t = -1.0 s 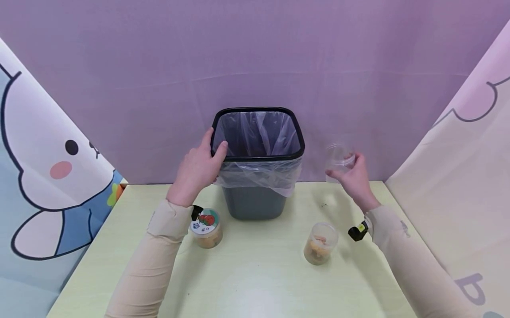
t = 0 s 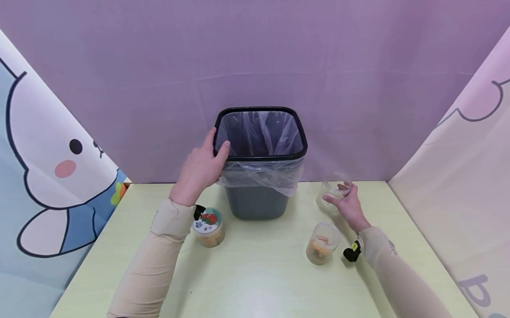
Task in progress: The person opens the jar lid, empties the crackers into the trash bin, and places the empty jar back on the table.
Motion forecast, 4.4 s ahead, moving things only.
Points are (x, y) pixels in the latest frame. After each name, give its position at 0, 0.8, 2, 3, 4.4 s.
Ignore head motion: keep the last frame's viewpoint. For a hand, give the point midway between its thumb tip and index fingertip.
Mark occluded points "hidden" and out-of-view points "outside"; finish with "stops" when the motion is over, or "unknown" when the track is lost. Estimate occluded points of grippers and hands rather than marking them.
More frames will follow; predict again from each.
clear jar of crackers: (322, 246) (322, 246) (322, 246) (322, 245) (283, 262)
translucent round jar lid: (327, 235) (327, 235) (327, 235) (326, 235) (284, 249)
left hand: (220, 134) (220, 134) (220, 134) (218, 138) (268, 233)
right hand: (334, 188) (332, 192) (333, 240) (315, 245) (276, 261)

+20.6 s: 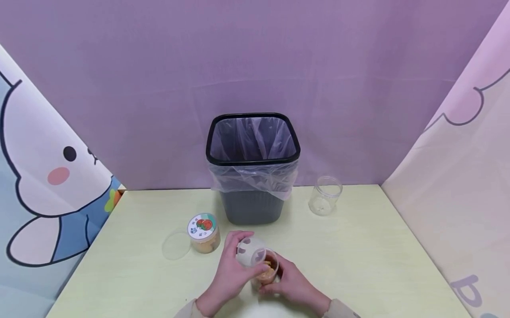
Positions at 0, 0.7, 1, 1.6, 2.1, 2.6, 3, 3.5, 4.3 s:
translucent round jar lid: (251, 252) (201, 235) (182, 232) (150, 234) (146, 242) (144, 244) (146, 244) (146, 244) hidden
left hand: (260, 250) (207, 232) (184, 228) (148, 229) (143, 236) (139, 236) (141, 231) (152, 214) (184, 175)

